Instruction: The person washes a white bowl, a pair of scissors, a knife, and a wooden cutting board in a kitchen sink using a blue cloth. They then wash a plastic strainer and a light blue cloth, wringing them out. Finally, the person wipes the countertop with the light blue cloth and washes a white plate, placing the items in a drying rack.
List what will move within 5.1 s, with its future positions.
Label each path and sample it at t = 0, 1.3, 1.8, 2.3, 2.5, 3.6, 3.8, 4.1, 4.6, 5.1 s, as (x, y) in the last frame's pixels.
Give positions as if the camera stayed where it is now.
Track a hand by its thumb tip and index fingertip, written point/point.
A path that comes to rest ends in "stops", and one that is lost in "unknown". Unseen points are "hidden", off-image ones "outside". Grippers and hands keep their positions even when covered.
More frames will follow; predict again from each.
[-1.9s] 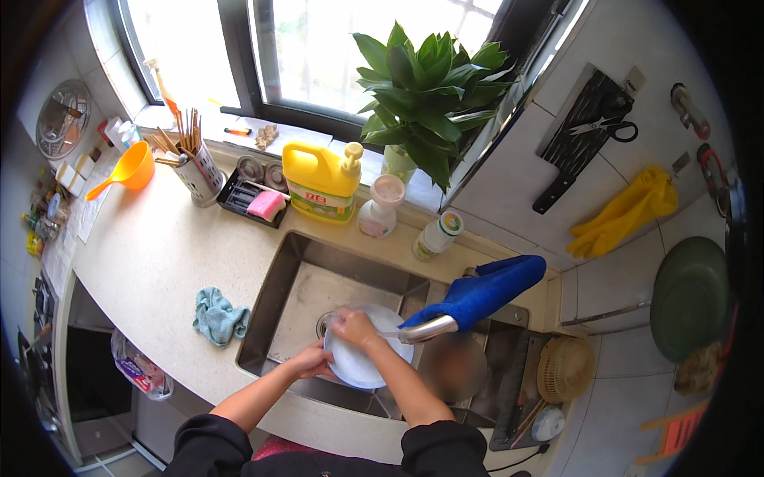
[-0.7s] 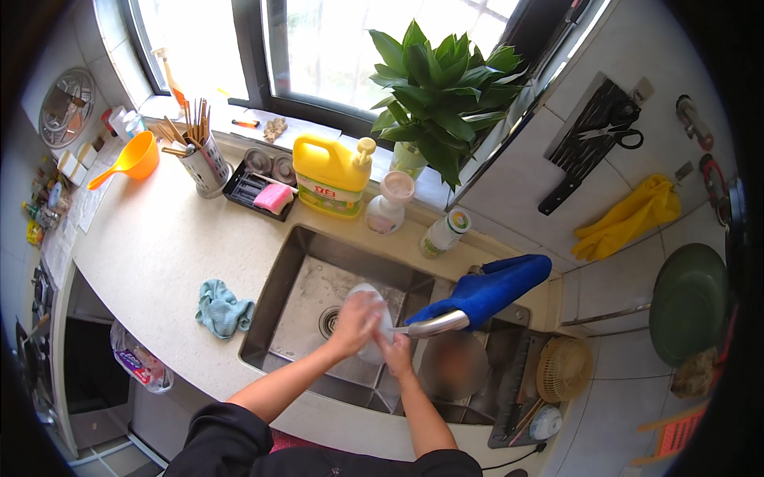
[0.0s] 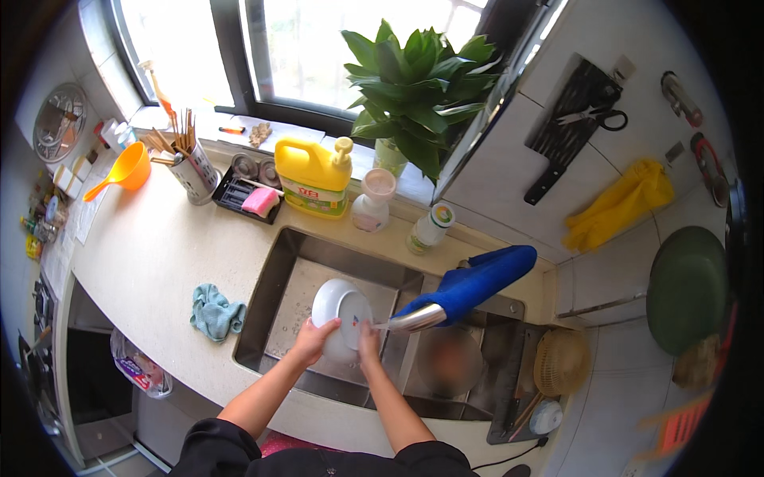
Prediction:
white ceramic plate: (341, 320) (338, 341) (381, 365) (438, 409) (470, 425) (556, 361) (552, 356) (555, 359) (568, 380) (568, 380)
beige plastic strainer: (561, 361) (561, 361) (561, 361) (561, 361) (563, 362) (545, 356) (540, 358) (531, 366) (435, 393) (410, 366)
left hand: (337, 320)/(337, 314) (308, 330)/(318, 326) (341, 346)/(341, 329) (530, 393)/(565, 380) (535, 392)/(571, 381) (515, 396)/(557, 364) (513, 400)/(552, 367) (497, 407)/(539, 389) (388, 417)/(425, 440) (257, 386)/(263, 378)
right hand: (363, 321)/(360, 323) (365, 342)/(382, 333) (394, 375)/(403, 363) (436, 403)/(445, 396) (465, 425)/(466, 418) (555, 370)/(557, 369) (553, 365)/(556, 373) (557, 377)/(565, 384) (461, 404)/(471, 377) (419, 377)/(443, 353)

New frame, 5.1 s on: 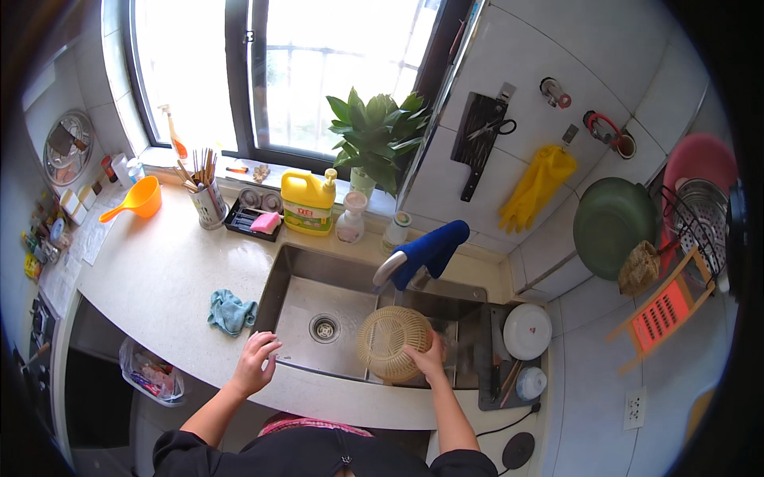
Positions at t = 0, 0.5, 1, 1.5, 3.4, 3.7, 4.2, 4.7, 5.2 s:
beige plastic strainer: (396, 343) (398, 338) (411, 358) (439, 358) (608, 195) (620, 193) (611, 215) (615, 220) (609, 211)
left hand: (274, 358)/(280, 345) (310, 368)/(309, 348) (375, 369)/(356, 323) (301, 360)/(300, 354) (313, 362)/(315, 358) (310, 365)/(312, 360) (308, 368)/(311, 365) (282, 372)/(284, 369) (291, 371)/(293, 367)
right hand: (404, 346)/(422, 330) (416, 357)/(437, 335) (436, 388)/(448, 361) (466, 405)/(476, 369) (627, 212)/(617, 229) (642, 210)/(629, 225) (623, 254)/(609, 265) (611, 290)/(625, 283) (616, 250)/(625, 248)

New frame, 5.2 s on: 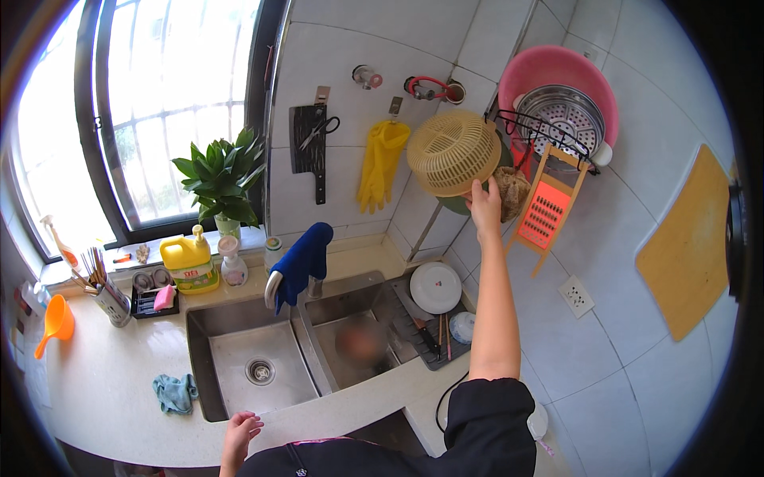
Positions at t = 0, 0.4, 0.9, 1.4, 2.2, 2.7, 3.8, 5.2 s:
light blue cloth: (174, 392) (175, 391) (175, 389) (212, 394) (299, 361) (315, 362) (374, 400) (378, 405)
left hand: (252, 418)/(252, 415) (252, 421)/(252, 420) (189, 405)/(181, 398) (198, 377)/(206, 370) (298, 366)/(284, 328) (328, 303)/(332, 304) (346, 434)/(345, 431) outside
right hand: (474, 181)/(485, 176) (436, 225)/(442, 216) (286, 419)/(282, 418) (225, 388)/(215, 369) (288, 344)/(280, 342) (338, 337)/(337, 331) (403, 401)/(402, 396) outside

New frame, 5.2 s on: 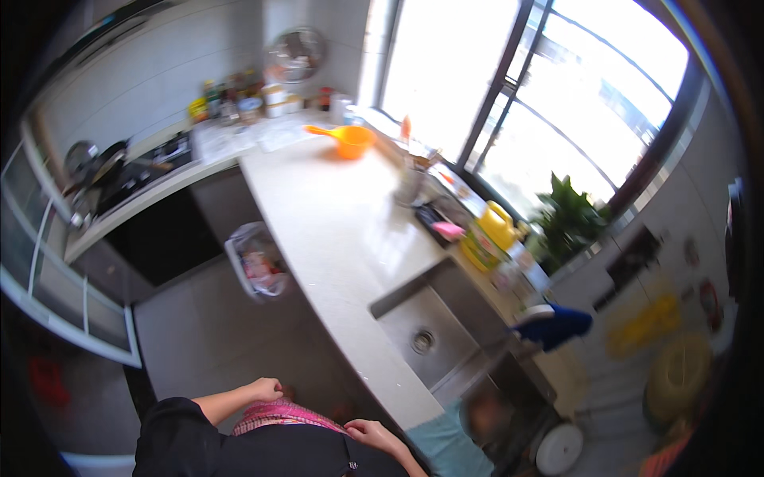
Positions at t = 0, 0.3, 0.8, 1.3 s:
left hand: (283, 395)/(280, 388) (227, 414)/(223, 409) (209, 432)/(213, 435) (197, 460)/(199, 459)
right hand: (349, 430)/(347, 427) (304, 405)/(306, 397) (257, 389)/(267, 384) (229, 309)/(234, 305)

